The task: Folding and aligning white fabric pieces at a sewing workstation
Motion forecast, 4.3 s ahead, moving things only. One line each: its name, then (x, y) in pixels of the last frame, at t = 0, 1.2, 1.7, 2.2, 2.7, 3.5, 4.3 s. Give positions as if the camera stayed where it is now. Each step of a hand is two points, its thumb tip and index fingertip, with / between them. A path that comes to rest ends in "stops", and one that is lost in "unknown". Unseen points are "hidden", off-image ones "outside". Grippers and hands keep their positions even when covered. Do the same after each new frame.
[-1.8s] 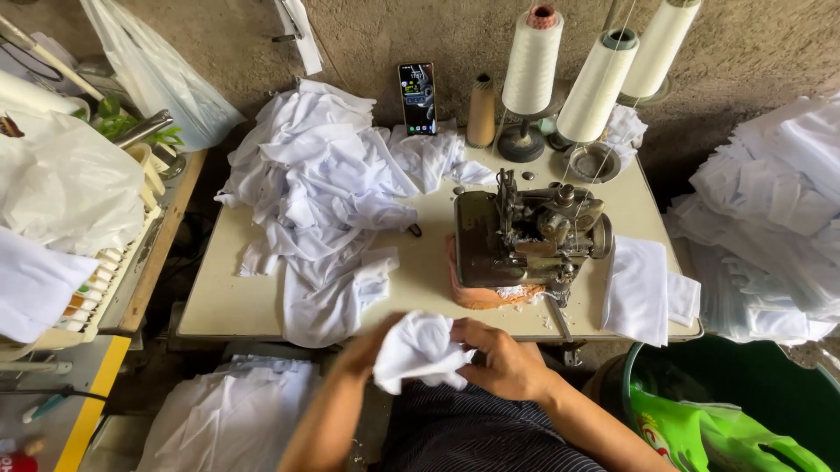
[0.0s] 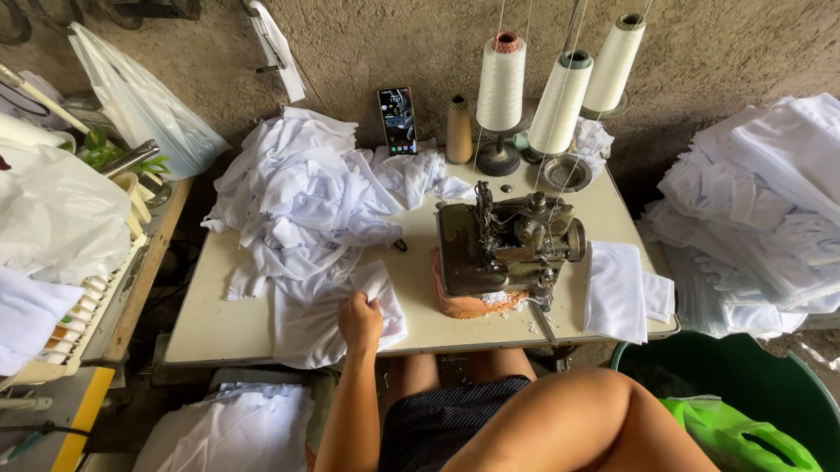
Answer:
white fabric garment panel: (335, 321) (458, 387) (443, 366) (438, 386) (383, 316) (408, 298) (391, 311)
left hand: (375, 301)/(368, 303) (453, 363)/(441, 371) (401, 344)/(395, 332) (420, 400)/(411, 394) (344, 272)/(352, 251) (495, 314)/(489, 283) (573, 327)/(574, 322)
right hand: outside (459, 375)/(459, 374) (510, 418)/(503, 405) (452, 369)/(447, 366) (458, 333)/(457, 329) (469, 367)/(465, 373) (595, 328)/(596, 328)

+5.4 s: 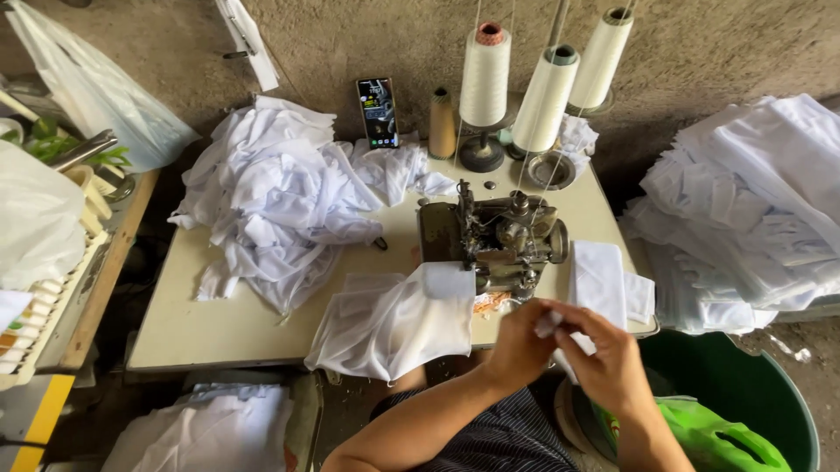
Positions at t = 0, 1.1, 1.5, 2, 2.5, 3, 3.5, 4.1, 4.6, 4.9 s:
white fabric garment panel: (396, 324) (396, 324) (396, 324) (396, 324) (396, 324) (396, 324) (384, 329) (379, 326) stops
white fabric strip: (567, 338) (436, 318) (432, 345) (438, 325) (436, 339) (442, 326) (461, 336) (459, 345) (466, 334) (462, 320)
left hand: (561, 322)/(568, 315) (467, 327)/(450, 317) (441, 293)/(434, 293) (408, 260)/(404, 267) (410, 287)/(397, 286) (421, 269)/(418, 260) (464, 270)/(456, 257) (473, 294)/(461, 280) (448, 311)/(479, 289) (469, 312)/(476, 297)
right hand: (558, 336)/(548, 304) (441, 333)/(441, 335) (445, 366)/(434, 361) (485, 372)/(477, 373) (484, 402)/(473, 408) (484, 393)/(482, 392) (463, 401)/(470, 397) (465, 414)/(476, 413) (474, 401)/(471, 376) (484, 335)/(471, 327)

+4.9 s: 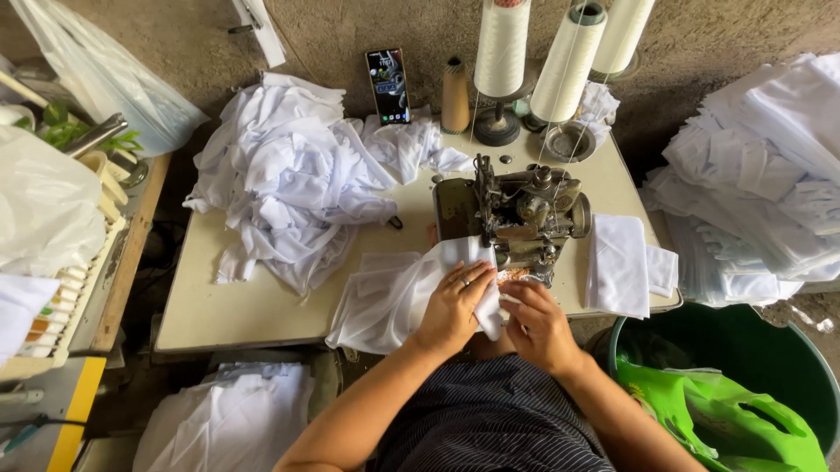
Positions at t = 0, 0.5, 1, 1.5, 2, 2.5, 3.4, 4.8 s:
white fabric garment panel: (400, 299) (405, 292) (416, 284) (419, 274) (414, 266) (408, 266) (410, 297) (372, 347)
white fabric strip: (488, 296) (483, 281) (476, 256) (469, 234) (460, 215) (451, 209) hidden hidden
left hand: (490, 288)/(497, 273) (489, 288)/(494, 275) (483, 291)/(493, 274) (489, 283)/(494, 270) (490, 265)/(490, 262) (478, 252)/(483, 241) (509, 259)/(507, 244) (332, 280)/(329, 276)
right hand: (506, 310)/(493, 303) (508, 284)/(491, 275) (511, 274)/(494, 267) (505, 273)/(498, 273) (516, 273)/(498, 267) (514, 340)/(512, 301) (436, 347)/(442, 336) (387, 345)/(391, 332)

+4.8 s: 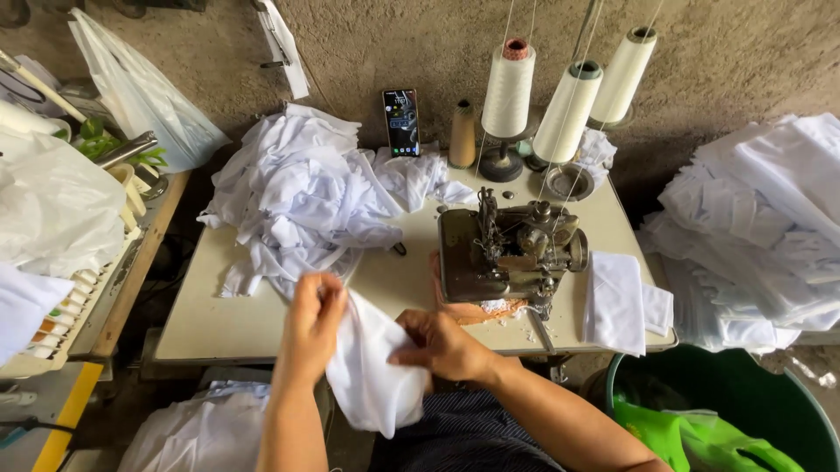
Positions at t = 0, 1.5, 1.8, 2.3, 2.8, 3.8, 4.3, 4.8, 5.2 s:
white fabric garment panel: (374, 364) (424, 323) (442, 312) (417, 312) (437, 307) (429, 322) stops
white fabric strip: (616, 302) (616, 302) (616, 302) (616, 302) (616, 302) (614, 295) (697, 274) (561, 357) (470, 310)
left hand: (342, 294)/(339, 290) (468, 283)/(465, 278) (477, 258)/(472, 246) (488, 299)/(480, 287) (509, 318)/(493, 279) (600, 327)/(597, 321) (597, 345)/(606, 337) (578, 350)/(567, 349) (444, 264)/(440, 270)
right hand: (390, 361)/(394, 349) (478, 348)/(476, 352) (490, 330)/(488, 336) (475, 364)/(475, 369) (477, 376)/(471, 376) (613, 331)/(614, 329) (744, 302)/(744, 299) (587, 359)/(570, 267) (509, 348)/(516, 349)

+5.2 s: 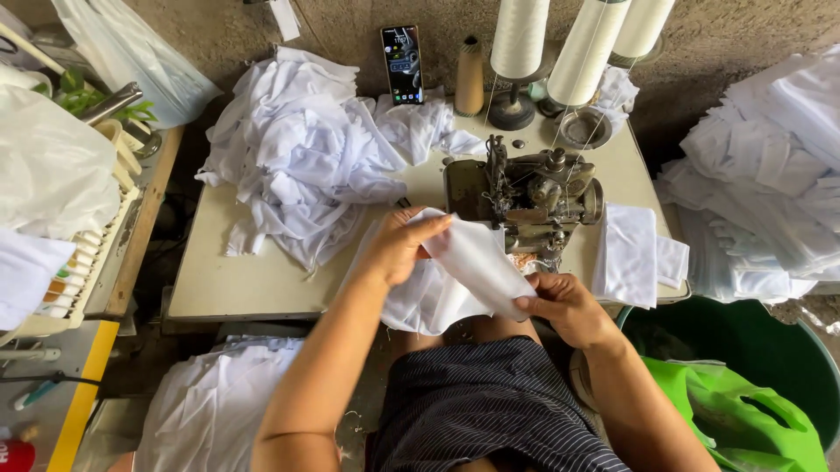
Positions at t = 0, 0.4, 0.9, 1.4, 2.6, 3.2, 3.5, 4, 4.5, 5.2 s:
white fabric garment panel: (423, 291) (423, 291) (423, 291) (423, 291) (413, 272) (416, 275) (417, 276) (415, 271) (418, 275) (414, 270)
white fabric strip: (475, 265) (484, 280) (486, 283) (485, 272) (492, 303) (493, 304) (490, 300) (489, 285) stops
left hand: (448, 218)/(444, 224) (448, 222)/(449, 229) (445, 230)/(445, 224) (447, 215)/(452, 206) (486, 240)/(485, 234) (505, 265)/(491, 233) (517, 269)/(505, 233) (490, 288)/(488, 283) (496, 340)/(499, 342) (497, 277)/(505, 264)
right hand: (515, 301)/(522, 303) (531, 334)/(522, 332) (520, 340)/(517, 334) (523, 331)/(524, 328) (497, 369)/(498, 357) (494, 364)/(494, 360) (495, 352)/(493, 349) (493, 351)/(496, 345) (487, 306)/(483, 300) (517, 278)/(500, 261)

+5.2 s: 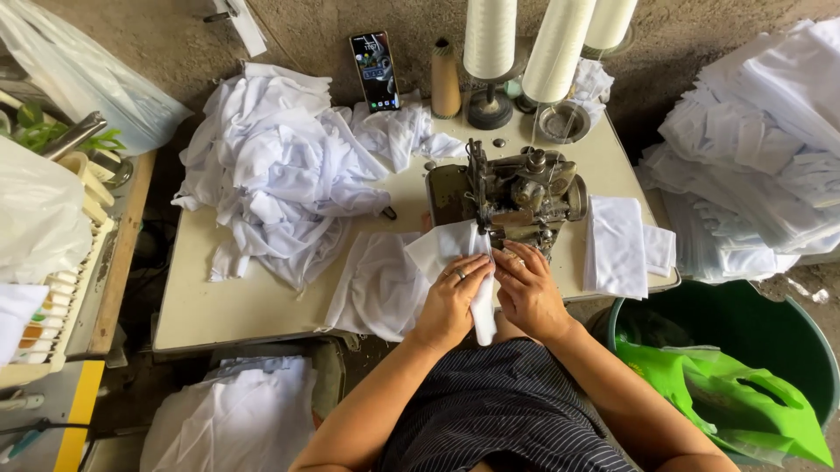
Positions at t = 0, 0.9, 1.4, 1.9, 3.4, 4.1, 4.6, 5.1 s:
white fabric garment panel: (400, 282) (410, 271) (412, 263) (406, 259) (438, 293) (499, 343) (487, 329) (492, 333)
white fabric strip: (482, 286) (473, 244) (463, 223) (456, 209) (524, 255) hidden hidden hidden
heap of crumpled white fabric: (280, 170) (280, 170) (280, 170) (280, 170) (280, 170) (279, 157) (271, 131) (296, 131)
left hand: (486, 279)/(493, 266) (479, 274)/(494, 260) (484, 270)/(491, 259) (484, 253)/(486, 252) (524, 298)/(518, 264) (322, 206)/(238, 194) (278, 128)/(258, 121) (313, 160)/(311, 164)
right hand: (506, 278)/(487, 263) (502, 266)/(488, 257) (500, 262)/(490, 256) (501, 259)/(487, 251) (521, 238)/(515, 251) (530, 328)/(526, 353) (511, 312)/(518, 331) (510, 317)/(510, 338)

